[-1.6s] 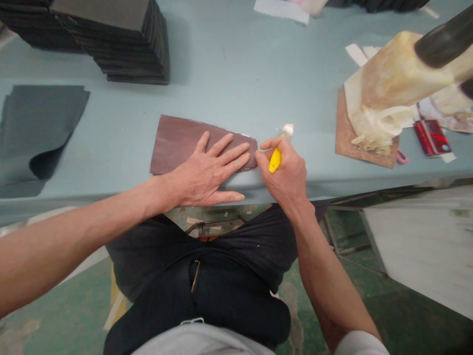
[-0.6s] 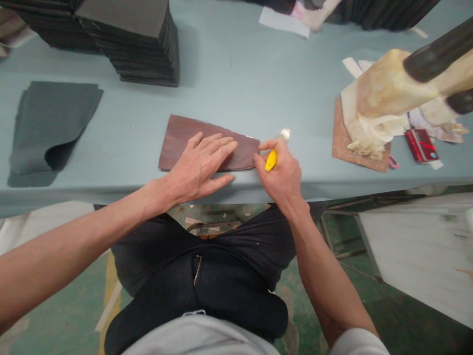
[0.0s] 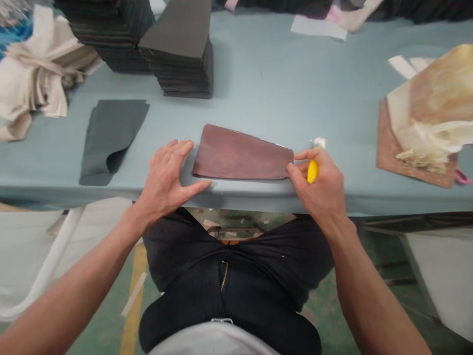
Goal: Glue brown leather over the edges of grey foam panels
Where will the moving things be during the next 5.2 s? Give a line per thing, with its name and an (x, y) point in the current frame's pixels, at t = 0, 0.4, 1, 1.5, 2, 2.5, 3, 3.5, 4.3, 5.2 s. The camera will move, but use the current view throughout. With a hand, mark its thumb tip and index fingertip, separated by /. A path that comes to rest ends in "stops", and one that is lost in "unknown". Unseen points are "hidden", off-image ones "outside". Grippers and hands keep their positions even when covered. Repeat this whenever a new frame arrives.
yellow-handled glue brush: (315, 163) (308, 148) (236, 146) (233, 144) (233, 150) (241, 152) (241, 152) (357, 157) (328, 155) (328, 153)
brown leather panel with grey foam backing: (241, 156) (241, 156) (241, 156) (236, 153) (238, 148) (244, 150) (243, 156) (242, 135) outside (175, 19)
left hand: (208, 182)/(195, 146) (190, 180)/(191, 168) (184, 179)/(196, 174) (186, 180)/(199, 169) (194, 172)/(208, 165) (194, 161)/(199, 139) (207, 159)/(222, 149) (203, 134)/(219, 118) outside (145, 6)/(157, 30)
right hand: (288, 166)/(293, 160) (264, 168)/(278, 156) (207, 179)/(215, 157) (206, 179)/(213, 160) (215, 171)/(217, 155) (221, 164)/(225, 154) (207, 172)/(221, 154) (304, 161)/(324, 154) (302, 152)/(306, 152) (302, 151)/(305, 151)

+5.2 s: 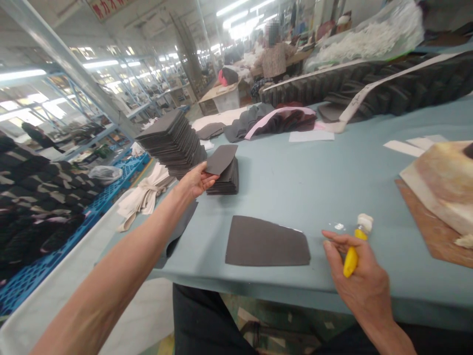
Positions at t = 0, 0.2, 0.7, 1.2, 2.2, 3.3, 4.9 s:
yellow-handled glue brush: (357, 245) (358, 244) (369, 247) (258, 157) (238, 156) (271, 181) (309, 190)
brown leather panel with grey foam backing: (221, 160) (221, 163) (222, 164) (221, 164) (224, 166) (249, 179) hidden
left hand: (208, 161)/(212, 167) (208, 172)/(212, 181) (217, 190)/(206, 167) (212, 161)/(205, 168) (216, 161)/(215, 166) (245, 189)/(245, 199) unknown
right hand: (326, 241)/(333, 238) (328, 241)/(333, 239) (330, 240)/(340, 237) (239, 166)/(250, 163) (221, 166)/(230, 158) (253, 183)/(263, 181) (289, 190)/(295, 190)

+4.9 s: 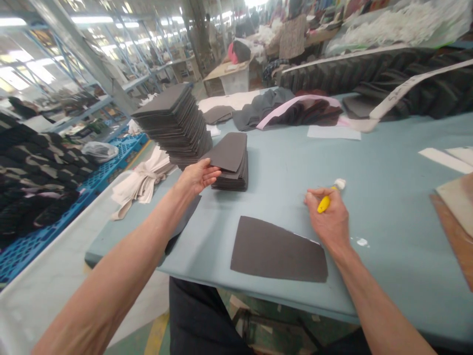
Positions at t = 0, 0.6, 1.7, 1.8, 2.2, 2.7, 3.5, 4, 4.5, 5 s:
yellow-handled glue brush: (330, 196) (330, 197) (331, 196) (331, 197) (331, 196) (339, 208) (323, 256) (295, 211) (265, 194) (252, 191)
right hand: (307, 194)/(312, 194) (307, 194)/(313, 194) (309, 194)/(314, 195) (309, 194)/(315, 196) (311, 193)/(317, 194) (324, 201)/(324, 201) (334, 249)/(317, 240) (296, 192)/(290, 204) (253, 181)/(261, 196) (241, 186)/(247, 200)

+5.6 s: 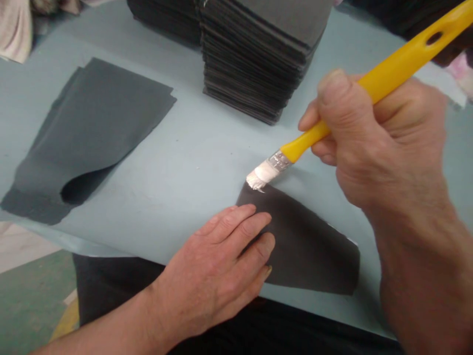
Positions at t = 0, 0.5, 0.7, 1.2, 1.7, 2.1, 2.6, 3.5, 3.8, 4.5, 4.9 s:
yellow-handled glue brush: (347, 110) (346, 109) (338, 111) (384, 135) (444, 164) outside outside hidden hidden (290, 301) hidden
left hand: (267, 262)/(271, 239) (271, 262)/(273, 238) (269, 260)/(272, 238) (261, 255)/(272, 239) (250, 251)/(271, 237) (250, 248)/(274, 238) (244, 241)/(271, 234) (258, 244)/(270, 237) (246, 220)/(267, 233) (246, 227)/(256, 245) (247, 228)/(259, 238)
right hand: (310, 80)/(299, 141) (310, 77)/(302, 143) (296, 87)/(299, 148) (336, 115)/(337, 169) (387, 144)/(386, 195) (439, 173)/(421, 222) (452, 195)/(451, 247) unknown

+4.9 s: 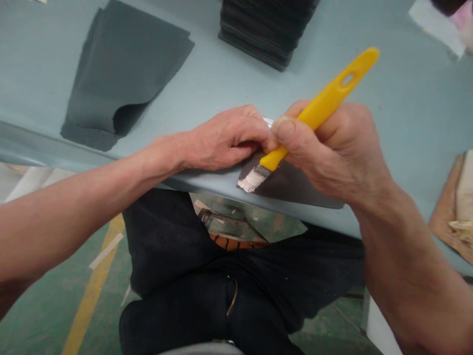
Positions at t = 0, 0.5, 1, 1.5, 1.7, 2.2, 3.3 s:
yellow-handled glue brush: (307, 120) (338, 126) (380, 130) (423, 138) (433, 142) (433, 146) (472, 205)
left hand: (260, 150)/(269, 163) (264, 152)/(272, 164) (272, 153)/(272, 163) (259, 150)/(276, 160) (259, 151)/(276, 161) (257, 151)/(265, 156) (255, 153)/(266, 160)
right hand: (258, 125)/(285, 163) (280, 144)/(311, 166) (316, 153)/(336, 167) (356, 159)/(372, 171) (349, 164)/(387, 176) (401, 134)/(413, 159) outside/(436, 198)

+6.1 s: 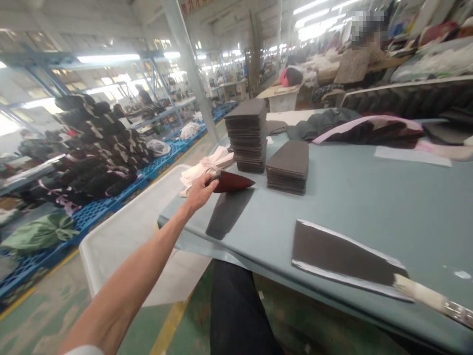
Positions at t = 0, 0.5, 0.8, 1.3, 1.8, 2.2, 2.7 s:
yellow-handled glue brush: hidden hidden hidden (471, 331) outside outside outside
brown leather piece with dark grey back: (231, 181) (245, 209) (318, 283) (355, 290) (409, 336) (441, 353) (375, 279)
left hand: (217, 181)/(217, 183) (243, 192)/(238, 198) (332, 320)/(321, 290) (416, 329)/(385, 326) outside outside/(409, 344) (346, 267)/(336, 265)

